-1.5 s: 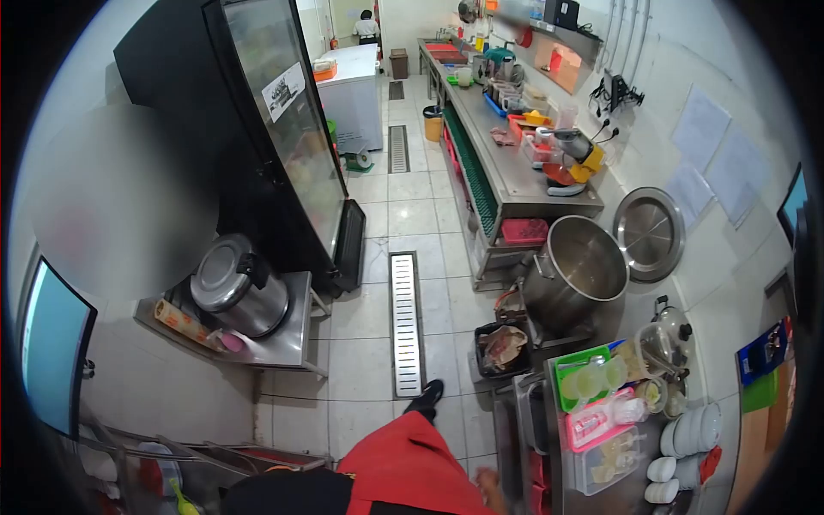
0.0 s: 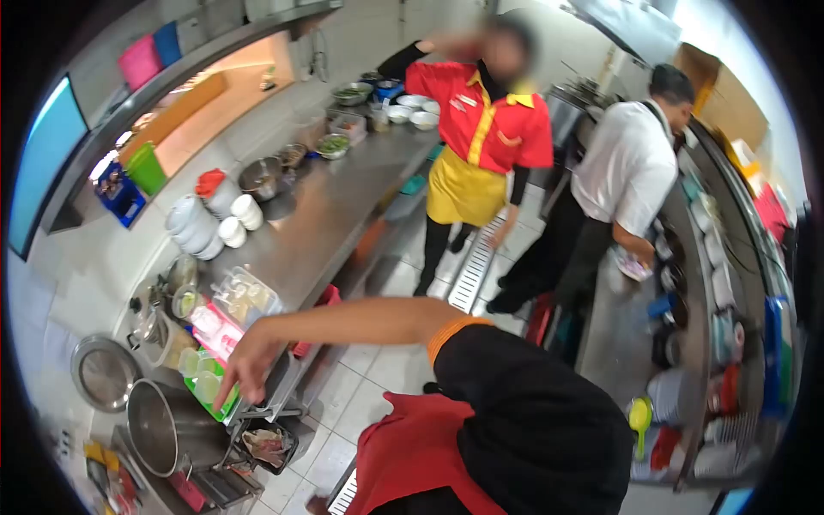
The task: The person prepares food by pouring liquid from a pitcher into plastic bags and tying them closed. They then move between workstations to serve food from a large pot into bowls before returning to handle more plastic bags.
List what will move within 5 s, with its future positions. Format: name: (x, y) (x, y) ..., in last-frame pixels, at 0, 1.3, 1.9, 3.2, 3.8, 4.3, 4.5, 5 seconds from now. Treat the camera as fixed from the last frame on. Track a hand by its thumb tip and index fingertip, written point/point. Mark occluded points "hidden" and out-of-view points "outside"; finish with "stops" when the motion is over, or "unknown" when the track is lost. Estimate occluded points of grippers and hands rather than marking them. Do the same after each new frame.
left hand: (326, 493)/(319, 489) outside outside outside outside outside outside outside

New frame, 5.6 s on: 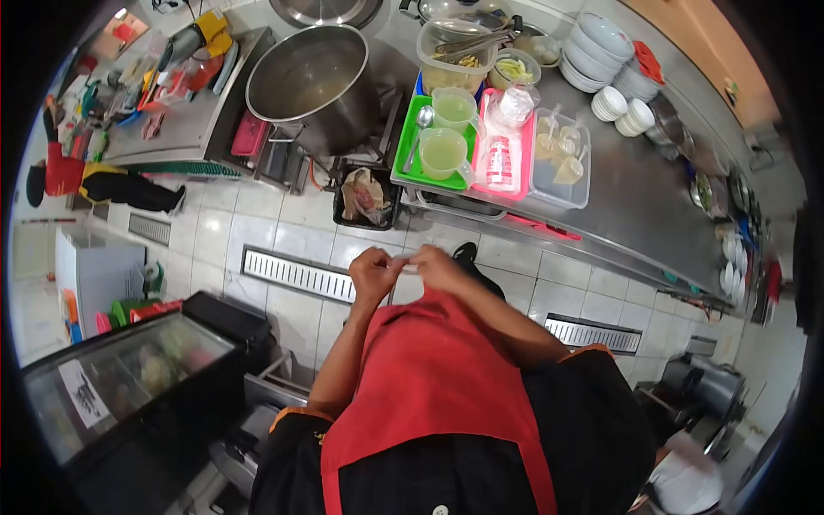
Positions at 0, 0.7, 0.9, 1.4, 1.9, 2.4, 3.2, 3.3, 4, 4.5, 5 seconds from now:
clear plastic measuring pitcher: (453, 109) (453, 108) (458, 106) (480, 76) (483, 68) (489, 77) (486, 80) (486, 80) (495, 83) (465, 101) (454, 109)
small clear plastic bag: (404, 265) (397, 101) (399, 95) (425, 75) (438, 61) (443, 74) (442, 90) (442, 92) (448, 95) outside outside
left hand: (393, 261)/(387, 267) (379, 114)/(376, 104) (381, 99)/(376, 86) (418, 82)/(421, 64) (438, 73)/(447, 52) (446, 85)/(455, 66) (444, 91)/(452, 76) (444, 90)/(452, 76) (449, 90)/(459, 77) outside outside
right hand: (421, 268)/(408, 265) (474, 113)/(477, 127) (482, 110)/(481, 122) (515, 81)/(514, 96) (515, 66)/(518, 75) (516, 71)/(520, 77) (507, 68)/(514, 76) (506, 68)/(514, 76) (513, 74)/(521, 81) (495, 109)/(492, 117) (506, 75)/(511, 57)

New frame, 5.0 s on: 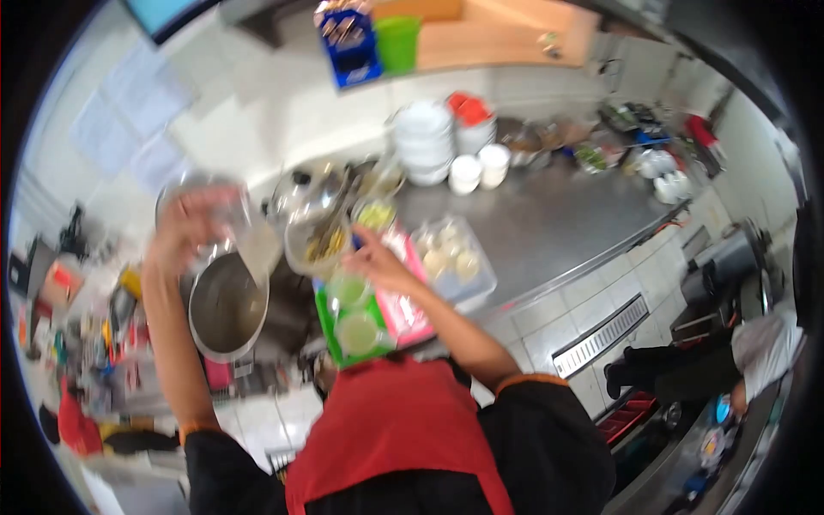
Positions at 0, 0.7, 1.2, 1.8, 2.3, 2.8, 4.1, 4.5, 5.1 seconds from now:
small clear plastic bag: (257, 245) (395, 248) (447, 227) (430, 193) hidden hidden (502, 497) outside outside
left hand: (213, 232)/(236, 195) (394, 264)/(383, 236) (457, 235)/(457, 222) (434, 213)/(434, 199) (476, 219)/(472, 202) (535, 315)/(541, 307) outside/(495, 507) (359, 503)/(367, 491) outside
right hand: (353, 260)/(350, 238) (418, 232)/(408, 230) (461, 212)/(450, 213) (432, 160)/(428, 150) (542, 216)/(532, 200) (596, 369)/(604, 360) (488, 498)/(481, 506) outside outside

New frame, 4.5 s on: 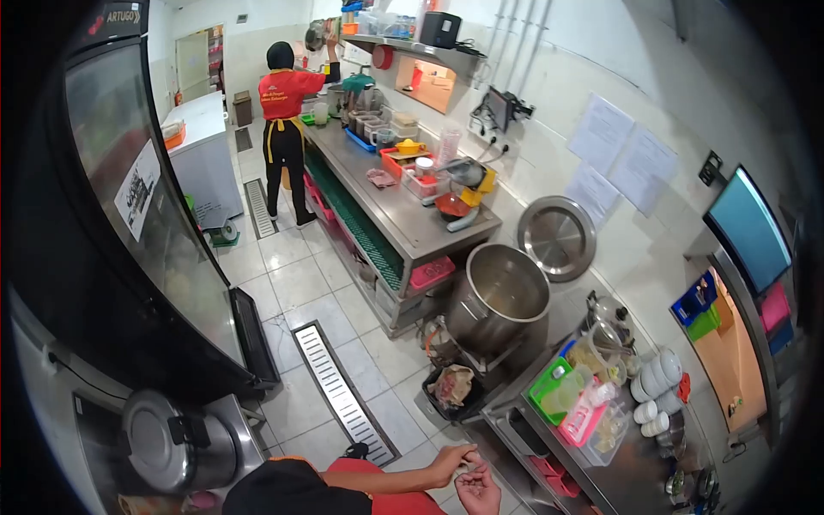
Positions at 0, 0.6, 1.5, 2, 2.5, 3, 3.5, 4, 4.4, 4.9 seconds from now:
small clear plastic bag: (465, 469) (448, 374) (344, 323) (401, 325) (442, 476) (501, 494) (550, 504) (588, 507) outside hidden
left hand: (477, 451)/(477, 453) (408, 385)/(409, 393) (336, 317)/(346, 314) (394, 316)/(400, 322) (441, 471)/(437, 474) outside outside (591, 510)/(588, 512) (588, 513)/(583, 511) outside/(579, 510)
right hand: (487, 466)/(480, 463) (438, 382)/(431, 380) (342, 316)/(344, 318) (399, 321)/(401, 323) (442, 478)/(441, 473) outside outside (596, 511)/(600, 509) (602, 513)/(604, 508) (620, 505)/(621, 506)

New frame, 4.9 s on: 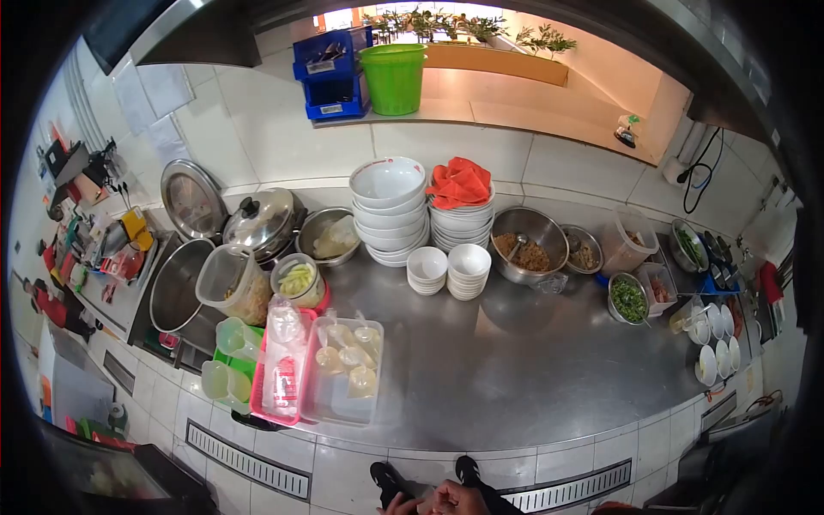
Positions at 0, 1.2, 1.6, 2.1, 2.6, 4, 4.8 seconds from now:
small clear plastic bag: hidden (369, 472) (344, 381) (335, 367) hidden hidden hidden
red-labelled pack of plastic bags: (285, 384) (285, 384) (285, 384) (285, 384) (272, 367) (284, 451) outside
left hand: (427, 499)/(422, 489) outside/(321, 510) outside outside (258, 468)/(267, 458) (237, 462)/(233, 452) outside
right hand: (437, 494)/(439, 499) (372, 477)/(377, 480) (312, 352)/(321, 357) (281, 393)/(287, 374) (274, 374)/(279, 359) (271, 445)/(267, 452) outside

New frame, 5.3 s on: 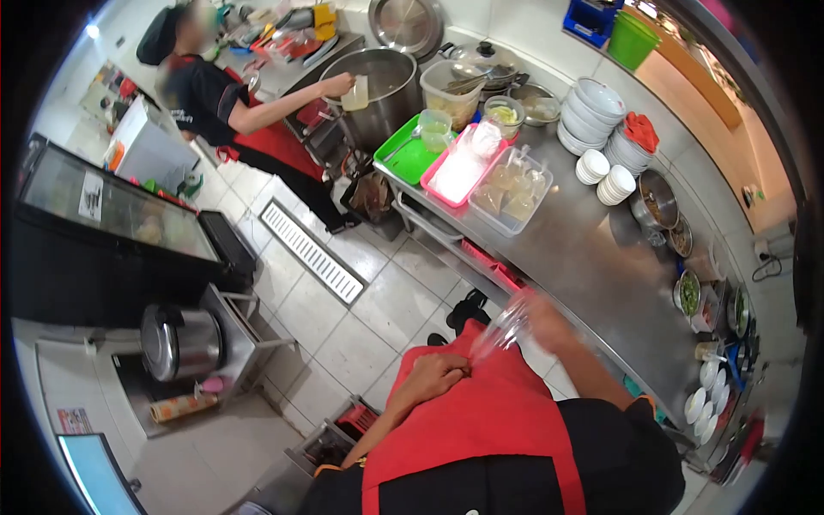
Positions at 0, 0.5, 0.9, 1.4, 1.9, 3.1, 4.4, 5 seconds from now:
red-labelled pack of plastic bags: (461, 370) (439, 236) (459, 176) stops
small clear plastic bag: (502, 328) (541, 321) (551, 264) (456, 238) (478, 210) (376, 148) (336, 233) (328, 242)
left hand: (461, 373)/(463, 369) (455, 227)/(442, 228) (509, 205)/(507, 164) (427, 241)/(419, 241) (485, 203)/(462, 179) (343, 154)/(356, 157) (327, 235)/(321, 230) (325, 250)/(320, 257)
right hand: (519, 301)/(513, 306) (539, 312)/(539, 326) (552, 262)/(550, 258) (478, 234)/(481, 238) (480, 191)/(470, 200) (405, 143)/(412, 148) (350, 224)/(350, 229) (333, 252)/(334, 254)

